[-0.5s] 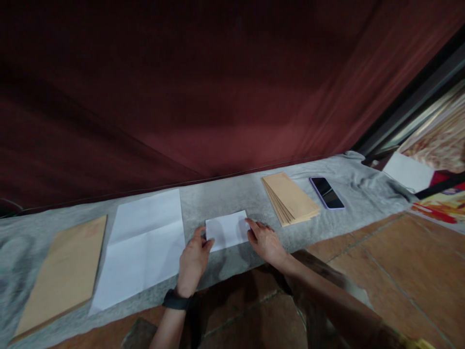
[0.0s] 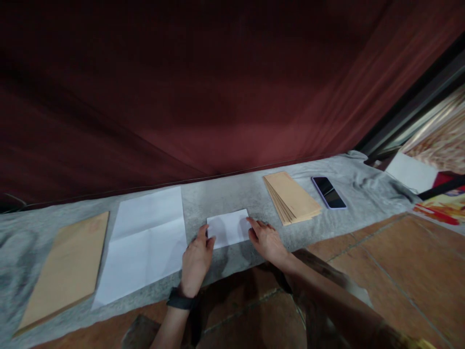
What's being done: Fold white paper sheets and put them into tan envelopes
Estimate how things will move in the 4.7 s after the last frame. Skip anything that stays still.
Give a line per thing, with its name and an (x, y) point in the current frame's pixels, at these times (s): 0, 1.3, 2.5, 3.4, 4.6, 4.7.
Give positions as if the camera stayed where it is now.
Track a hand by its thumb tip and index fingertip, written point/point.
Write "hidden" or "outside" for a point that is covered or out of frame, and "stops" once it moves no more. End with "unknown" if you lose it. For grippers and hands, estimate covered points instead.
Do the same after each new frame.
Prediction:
left hand: (211, 239)/(207, 228) (211, 239)/(209, 229) (240, 248)/(241, 231) (257, 261)/(246, 237) (248, 265)/(238, 242) (247, 265)/(236, 244)
right hand: (252, 231)/(247, 220) (251, 231)/(247, 221) (250, 233)/(247, 222) (249, 233)/(247, 222) (234, 252)/(231, 231) (234, 253)/(231, 231)

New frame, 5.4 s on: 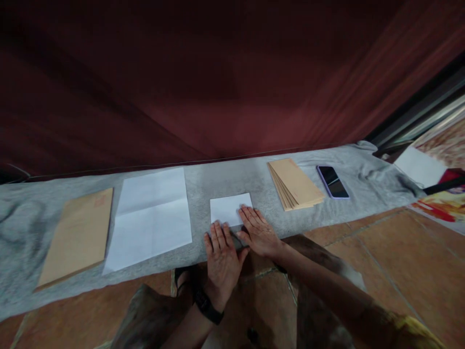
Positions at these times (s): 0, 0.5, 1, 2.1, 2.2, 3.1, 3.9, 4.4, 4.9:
left hand: (244, 245)/(227, 224) (243, 245)/(220, 225) (242, 245)/(220, 226) (238, 247)/(223, 227) (238, 246)/(223, 226) (239, 242)/(220, 227) (251, 245)/(246, 224) (242, 243)/(233, 225) (259, 235)/(258, 220)
right hand: (239, 234)/(239, 212) (247, 228)/(247, 209) (234, 223)/(234, 204) (231, 219)/(235, 200) (233, 219)/(238, 200) (247, 213)/(245, 199) (249, 214)/(245, 199) (253, 209)/(248, 197) (253, 209)/(248, 198)

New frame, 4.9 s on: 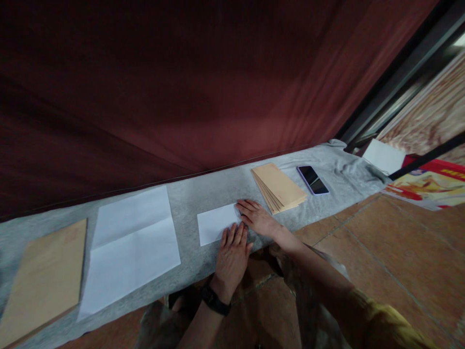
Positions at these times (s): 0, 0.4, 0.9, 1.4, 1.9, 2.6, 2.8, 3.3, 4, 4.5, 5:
small folded white paper: (219, 223) (219, 224) (220, 223) (220, 222) (220, 219) (219, 218) (219, 211) (223, 218) stops
left hand: (250, 243)/(248, 228) (235, 247)/(236, 232) (224, 239)/(226, 226) (222, 239)/(230, 229) (222, 237)/(229, 227) (220, 237)/(227, 229) (212, 234)/(219, 223) (211, 242)/(218, 230) (225, 254)/(222, 234) (227, 255)/(213, 238) (222, 251)/(212, 238)
right hand: (242, 218)/(236, 207) (242, 217)/(236, 207) (244, 217)/(236, 207) (244, 217)/(236, 206) (243, 215)/(235, 206) (236, 229)/(224, 222) (240, 220)/(227, 215) (237, 232)/(227, 227) (228, 260)/(228, 233) (240, 252)/(239, 226) (240, 242)/(240, 221)

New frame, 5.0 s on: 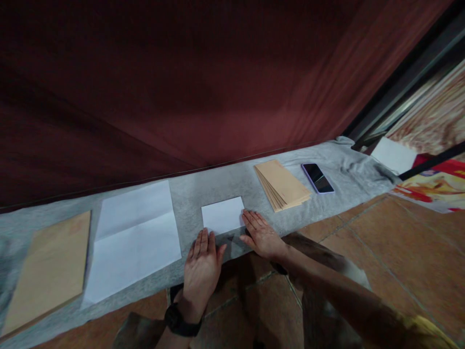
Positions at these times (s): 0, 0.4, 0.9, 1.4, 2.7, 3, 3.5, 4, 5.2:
small folded white paper: (224, 216) (223, 217) (223, 218) (224, 218) (223, 209) (215, 216) (232, 229) (229, 226) (232, 222)
left hand: (223, 247)/(213, 234) (222, 246)/(213, 234) (219, 244)/(215, 232) (221, 236)/(228, 222) (211, 217)/(212, 217) (204, 214)/(202, 213) (210, 219)/(207, 213) (208, 220)/(208, 215) (206, 218)/(205, 213)
right hand: (241, 239)/(242, 218) (238, 223)/(239, 207) (236, 212)/(236, 201) (242, 210)/(236, 202) (242, 206)/(239, 205) (235, 214)/(232, 214) (243, 212)/(238, 214) (243, 210)/(242, 206) (245, 212)/(243, 214)

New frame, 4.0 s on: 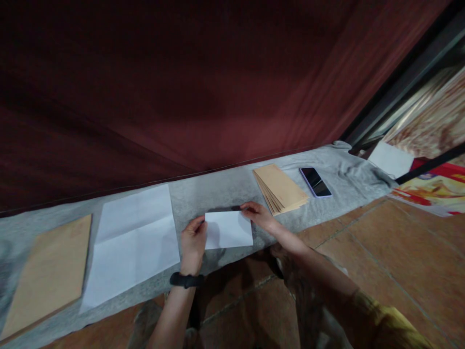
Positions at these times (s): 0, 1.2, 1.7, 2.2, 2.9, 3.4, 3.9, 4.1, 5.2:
left hand: (207, 223)/(207, 219) (205, 221)/(204, 217) (244, 246)/(235, 223) (244, 250)/(233, 227) (239, 252)/(231, 229) (234, 254)/(217, 232) (226, 248)/(215, 232) (219, 243)/(215, 230) (211, 231)/(206, 220)

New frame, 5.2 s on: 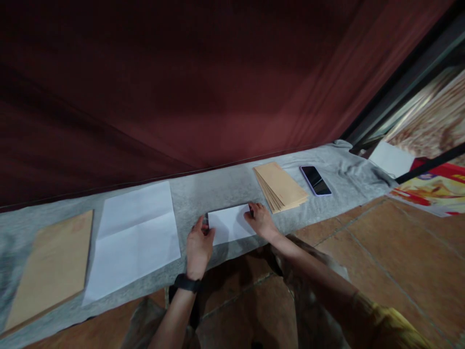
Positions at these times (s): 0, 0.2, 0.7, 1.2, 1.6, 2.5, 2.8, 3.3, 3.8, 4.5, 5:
small folded white paper: (231, 225) (231, 225) (231, 224) (226, 219) (230, 211) (230, 218) stops
left hand: (211, 228)/(206, 217) (213, 228)/(210, 222) (214, 224)/(207, 218) (210, 220)/(208, 221) (220, 224)/(217, 228) (219, 231)/(213, 230) (216, 234)/(212, 228) (214, 236)/(207, 228) (232, 243)/(233, 230) (238, 247)/(233, 227) (234, 249)/(232, 226)
right hand: (248, 214)/(247, 208) (248, 213)/(247, 210) (243, 210)/(245, 211) (240, 219)/(236, 216) (241, 210)/(240, 209) (242, 221)/(242, 214) (244, 222)/(243, 213) (245, 222)/(246, 208) (245, 223)/(249, 203) (232, 231)/(228, 218) (228, 237)/(226, 221)

